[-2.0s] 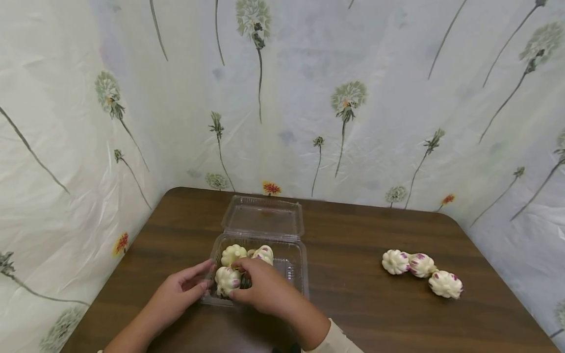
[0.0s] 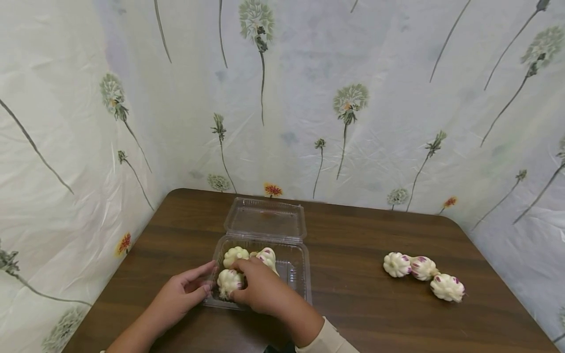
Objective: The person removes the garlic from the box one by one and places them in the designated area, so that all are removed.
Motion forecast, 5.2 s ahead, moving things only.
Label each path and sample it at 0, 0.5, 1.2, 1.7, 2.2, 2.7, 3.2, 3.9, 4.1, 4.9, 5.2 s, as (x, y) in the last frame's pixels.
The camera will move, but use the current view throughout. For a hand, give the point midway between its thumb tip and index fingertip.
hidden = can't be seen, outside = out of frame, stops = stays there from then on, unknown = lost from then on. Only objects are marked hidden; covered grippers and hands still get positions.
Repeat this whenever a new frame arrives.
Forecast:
white garlic bulb: (230, 283) (232, 283) (237, 282) (240, 281) (245, 280) (254, 274) (266, 268) (286, 265) (293, 266) (313, 267) (317, 269)
right hand: (243, 280) (246, 279) (251, 278) (255, 275) (260, 273) (269, 267) (279, 262) (300, 260) (306, 261) (325, 263) (330, 264)

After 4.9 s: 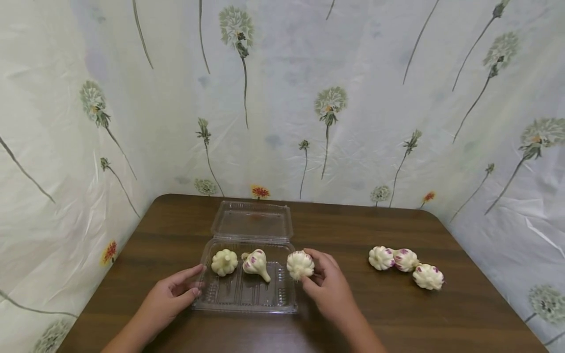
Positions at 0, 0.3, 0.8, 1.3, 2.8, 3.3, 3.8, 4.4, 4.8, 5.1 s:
white garlic bulb: (300, 265) (305, 265) (316, 268) (327, 279) (347, 288) (352, 287) (359, 288) (372, 289) (378, 290) (382, 289)
right hand: (312, 260) (317, 261) (328, 262) (338, 273) (360, 281) (365, 281) (373, 280) (386, 281) (392, 281) (395, 280)

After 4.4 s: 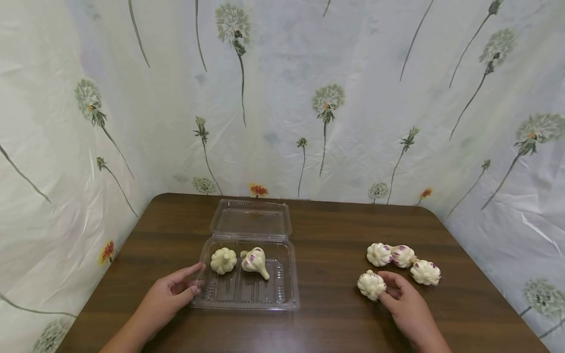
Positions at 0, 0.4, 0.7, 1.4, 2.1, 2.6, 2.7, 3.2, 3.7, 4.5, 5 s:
white garlic bulb: (371, 285) (376, 286) (380, 285) (386, 283) stops
right hand: (384, 277) (390, 277) (393, 276) (402, 275) (404, 274) (415, 271) (416, 270) (393, 259) (358, 243) (302, 242) (280, 244)

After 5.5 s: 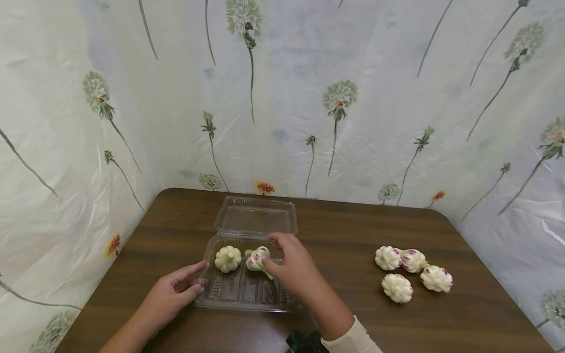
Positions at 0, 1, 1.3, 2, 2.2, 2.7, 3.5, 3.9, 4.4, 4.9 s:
purple-streaked garlic bulb with long stem: (259, 260) (258, 259) (257, 259) (257, 261) (257, 261) (257, 260) (257, 257) (256, 255) (259, 251) (266, 250)
right hand: (277, 245) (267, 252) (266, 252) (266, 255) (267, 255) (270, 256) (270, 253) (269, 252) (271, 248) (278, 245)

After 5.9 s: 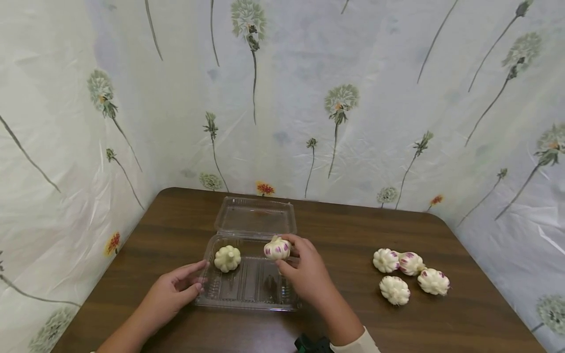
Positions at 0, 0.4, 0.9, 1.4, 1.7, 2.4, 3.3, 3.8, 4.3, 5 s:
purple-streaked garlic bulb with long stem: (277, 250) (284, 250) (291, 252) (297, 252) (304, 254) (317, 260) (323, 282) (332, 291) (347, 301) (364, 308)
right hand: (289, 246) (295, 246) (302, 249) (309, 249) (316, 249) (328, 257) (333, 277) (343, 286) (356, 295) (373, 302)

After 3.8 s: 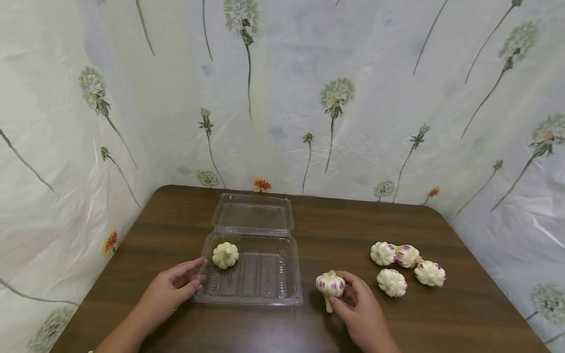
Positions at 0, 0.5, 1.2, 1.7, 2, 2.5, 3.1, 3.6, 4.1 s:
purple-streaked garlic bulb with long stem: (330, 285) (345, 295) (362, 301) (380, 306) (391, 309) (407, 310) (417, 302) (430, 300) (426, 294)
right hand: (340, 280) (353, 288) (370, 295) (388, 298) (398, 301) (414, 300) (423, 292) (436, 289) (431, 283)

